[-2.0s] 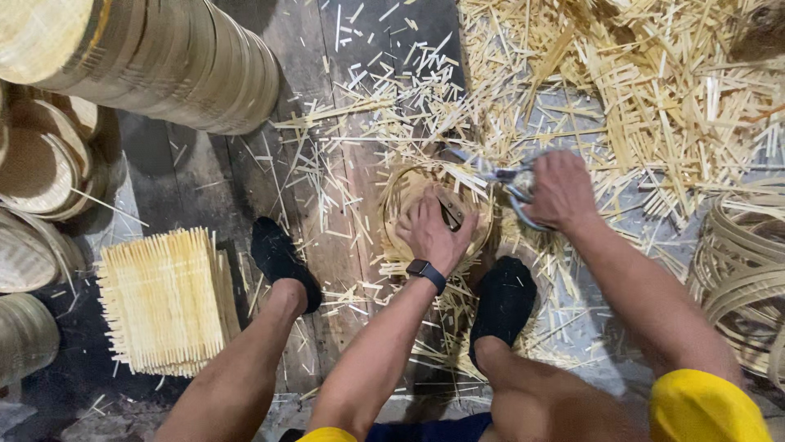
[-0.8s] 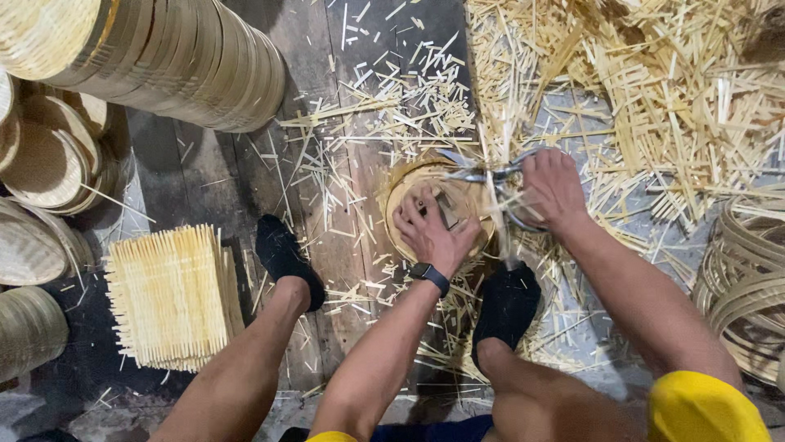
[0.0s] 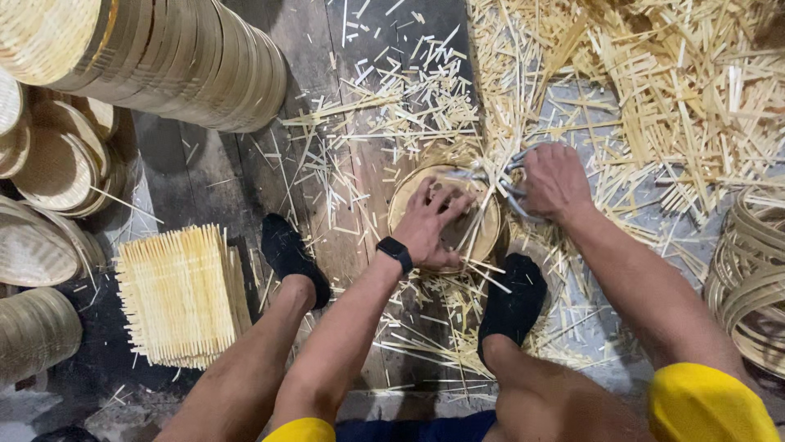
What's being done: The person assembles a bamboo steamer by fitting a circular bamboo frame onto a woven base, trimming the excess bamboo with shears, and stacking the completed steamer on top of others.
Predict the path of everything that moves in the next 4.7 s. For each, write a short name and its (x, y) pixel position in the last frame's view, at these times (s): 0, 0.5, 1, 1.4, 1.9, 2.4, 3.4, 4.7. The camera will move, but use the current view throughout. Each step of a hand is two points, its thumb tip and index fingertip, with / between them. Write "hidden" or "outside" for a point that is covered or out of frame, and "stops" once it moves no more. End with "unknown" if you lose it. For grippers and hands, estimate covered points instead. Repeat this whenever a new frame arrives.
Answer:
large metal shears: (500, 179) (501, 181) (509, 173) (488, 187) (588, 148) stops
round wooden mold with handle: (446, 217) (436, 216) (435, 217) (431, 231) (439, 238) (439, 238) (436, 247) (430, 244)
round woven bamboo steamer tray: (445, 220) (437, 218) (436, 218) (432, 231) (436, 232) (451, 237) (444, 242) (444, 228)
left hand: (456, 262)/(469, 198) (474, 229)/(435, 179) (455, 251)/(460, 195) (453, 266)/(465, 248) (411, 174)/(406, 166) (447, 186)/(438, 185) (395, 235)/(391, 236) (389, 205)/(404, 217)
right hand: (538, 188)/(549, 172) (528, 185)/(547, 179) (537, 186)/(553, 183) (517, 197)/(534, 183) (571, 183)/(620, 157) (487, 216)/(498, 224) (492, 240)/(498, 243) (428, 275)/(438, 200)

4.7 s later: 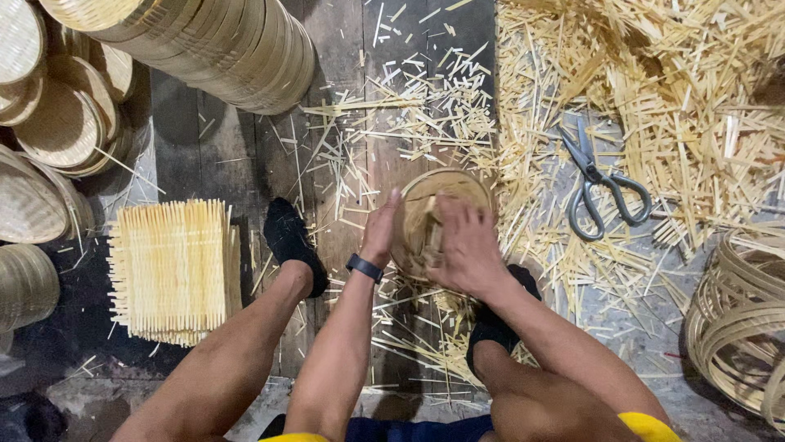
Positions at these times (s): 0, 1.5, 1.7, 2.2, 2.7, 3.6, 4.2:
round wooden mold with handle: (442, 231) (584, 240) (583, 241) (589, 236) (570, 236) stops
round woven bamboo steamer tray: (443, 226) (444, 190) (369, 35) outside outside outside (63, 47)
tall stack of bamboo steamer trays: (202, 43) (202, 43) (202, 43) (202, 43) (202, 43) (225, 20) (145, 88)
left hand: (393, 197)/(403, 212) (431, 262)/(434, 234) (342, 126)/(353, 112) outside outside (169, 92)/(209, 73) (164, 151)/(183, 141)
right hand: (427, 267)/(446, 195) (564, 242)/(633, 218) (563, 242)/(636, 218) (569, 237)/(634, 217) (540, 178)/(581, 143) (288, 46)/(293, 41) (184, 57)/(213, 77)

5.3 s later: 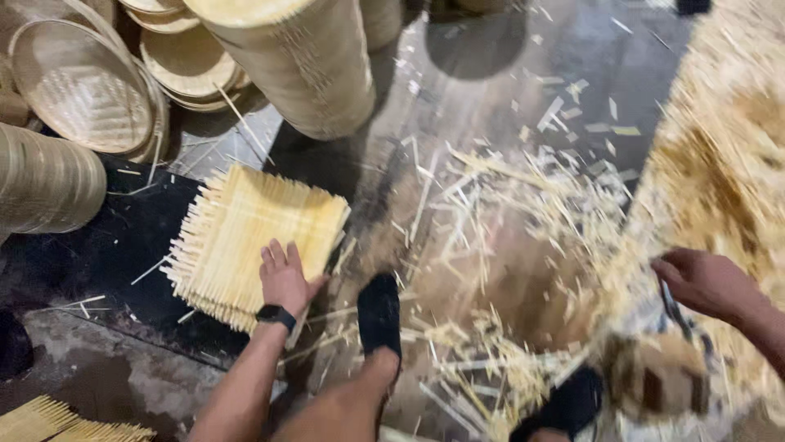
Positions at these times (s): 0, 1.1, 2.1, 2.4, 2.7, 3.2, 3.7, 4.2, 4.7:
round wooden mold with handle: (656, 377) (619, 309) (533, 321) hidden hidden hidden hidden hidden hidden
square woven bamboo mat: (260, 243) (305, 238) (590, 267) (556, 284) (553, 279) (552, 276) (563, 286) stops
square woven bamboo mat: hidden (364, 192) (403, 204) stops
thin bamboo hoop: hidden hidden hidden hidden hidden hidden outside outside (688, 369)
left hand: (325, 277)/(288, 243) (263, 154)/(258, 140) (544, 319)/(557, 310) (523, 353)/(539, 334) (493, 260)/(478, 246) (491, 262)/(477, 251) (471, 232)/(449, 215) (469, 229)/(455, 213) (669, 269)/(663, 275)
right hand: (654, 268)/(663, 267) (661, 341)/(627, 309) (574, 320)/(565, 319) (590, 312)/(594, 309) (592, 310)/(598, 308) (610, 314)/(630, 309) outside outside outside/(777, 400)

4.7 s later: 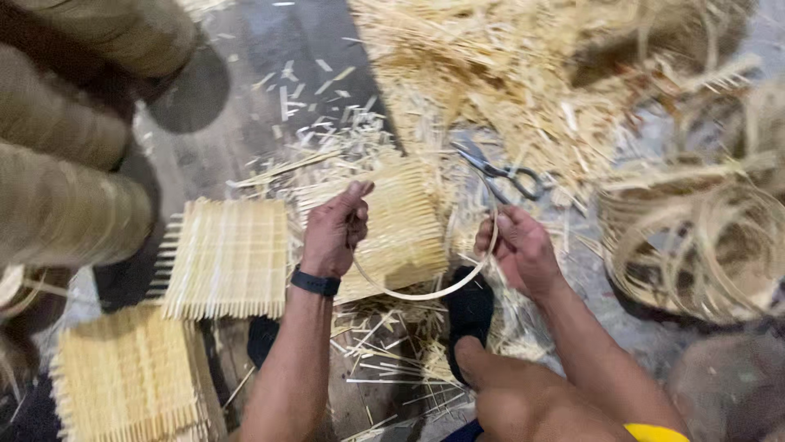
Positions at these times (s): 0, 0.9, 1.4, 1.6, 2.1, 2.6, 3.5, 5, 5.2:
square woven bamboo mat: (380, 231) (380, 231) (380, 231) (380, 231) (380, 231) (380, 231) (380, 231) (363, 230) (364, 228)
thin bamboo hoop: (423, 239) (387, 307) (383, 249) (360, 237) (357, 236) (368, 236) (372, 237) (365, 229) (364, 228)
left hand: (355, 181)/(374, 183) (316, 214)/(353, 258) (291, 204)/(294, 228) (265, 203)/(276, 226) (272, 222)/(293, 227) (319, 248)/(311, 245) (324, 247)/(320, 247) (348, 176)/(351, 180) (351, 173)/(353, 181)
right hand: (497, 214)/(486, 216) (338, 248)/(337, 234) (432, 159)/(436, 191) (432, 151)/(419, 185) (404, 188)/(405, 198) (415, 216)/(417, 209) (418, 218)/(422, 212) (364, 176)/(379, 193) (373, 165)/(376, 192)

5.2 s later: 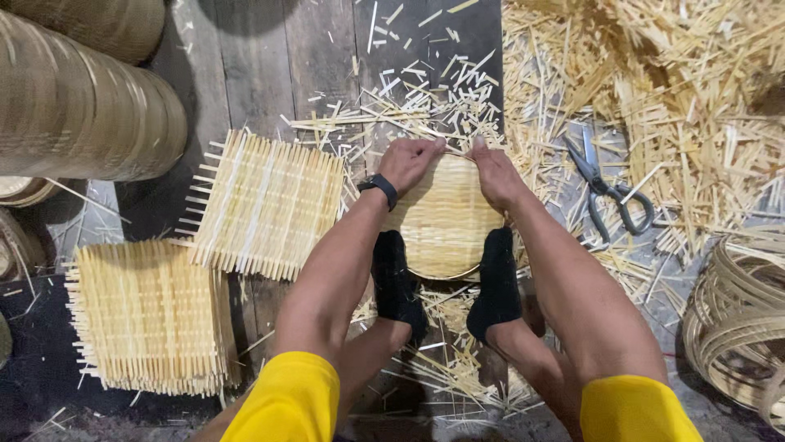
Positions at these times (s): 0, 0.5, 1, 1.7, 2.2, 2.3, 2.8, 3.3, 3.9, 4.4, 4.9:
large metal shears: (604, 189) (604, 189) (583, 206) (529, 229) (520, 213) (531, 217) (519, 211) (511, 208) (527, 217) (510, 215) (514, 214)
round wooden mold with handle: hidden (457, 217) (442, 242) (454, 239) (457, 244) (456, 244) (460, 250) (462, 245) (459, 250) (454, 248) (452, 245)
square woven bamboo mat: (442, 215) (460, 229) (444, 245) (457, 242) (457, 245) (456, 246) (458, 250) (460, 247) (456, 253) (452, 250) (452, 247)
thin bamboo hoop: (442, 215) (461, 225) (444, 245) (457, 242) (457, 245) (456, 246) (458, 250) (460, 248) (456, 253) (452, 250) (452, 247)
left hand: (445, 145)/(442, 152) (443, 244)/(459, 244) (478, 262)/(438, 205) (491, 250)/(435, 205) (477, 270)/(462, 220) (476, 276)/(466, 223) (455, 289)/(475, 242) (489, 261)/(448, 206) (459, 290)/(474, 227) (481, 268)/(472, 223) (475, 276)/(485, 243)
right hand: (475, 143)/(465, 172) (648, 261)/(659, 266) (580, 245)/(602, 223) (534, 246)/(554, 223) (544, 234)/(559, 218) (546, 224)/(557, 217) (529, 231)/(559, 212) (531, 223)/(555, 213) (524, 234)/(555, 218) (528, 229)/(552, 210) (531, 228)/(555, 218)

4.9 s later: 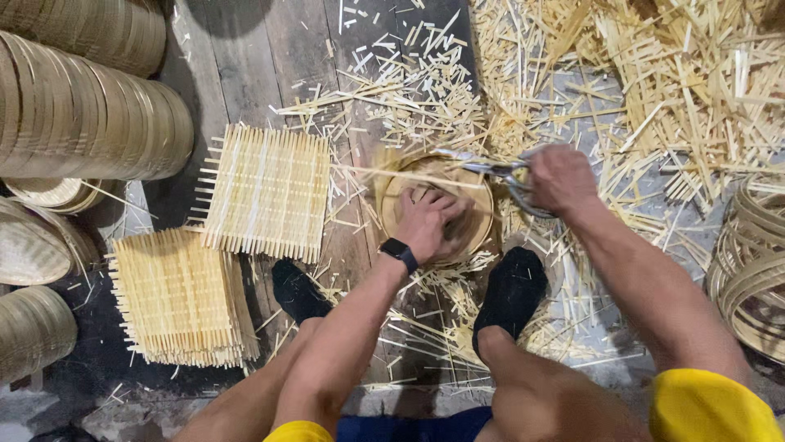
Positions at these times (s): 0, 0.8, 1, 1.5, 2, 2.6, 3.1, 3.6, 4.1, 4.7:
large metal shears: (504, 172) (494, 169) (506, 168) (492, 173) (490, 172) (499, 177) (500, 173) (487, 179) (551, 160) (554, 158)
round wooden mold with handle: (438, 207) (437, 205) (434, 204) (443, 217) (441, 217) (436, 222) (436, 224) (437, 228) (434, 218) (434, 218)
square woven bamboo mat: (437, 209) (437, 206) (434, 205) (442, 218) (441, 218) (436, 224) (436, 225) (437, 229) (434, 219) (434, 218)
thin bamboo hoop: (437, 209) (437, 206) (434, 205) (442, 218) (441, 218) (436, 224) (436, 225) (437, 229) (434, 219) (434, 218)
left hand: (463, 236)/(470, 202) (452, 225)/(433, 172) (446, 233)/(440, 177) (431, 237)/(470, 206) (462, 238)/(456, 190) (444, 258)/(465, 219) (446, 264)/(465, 240) (440, 272)/(462, 256) (458, 211)/(455, 200) (455, 211)/(453, 195)
right hand: (526, 185)/(554, 173) (520, 179)/(545, 169) (520, 181)/(544, 170) (522, 184)/(546, 173) (513, 178)/(540, 172) (515, 190)/(540, 178) (517, 179)/(536, 175) (514, 189)/(530, 176) (543, 181)/(572, 179) (553, 178)/(586, 176)

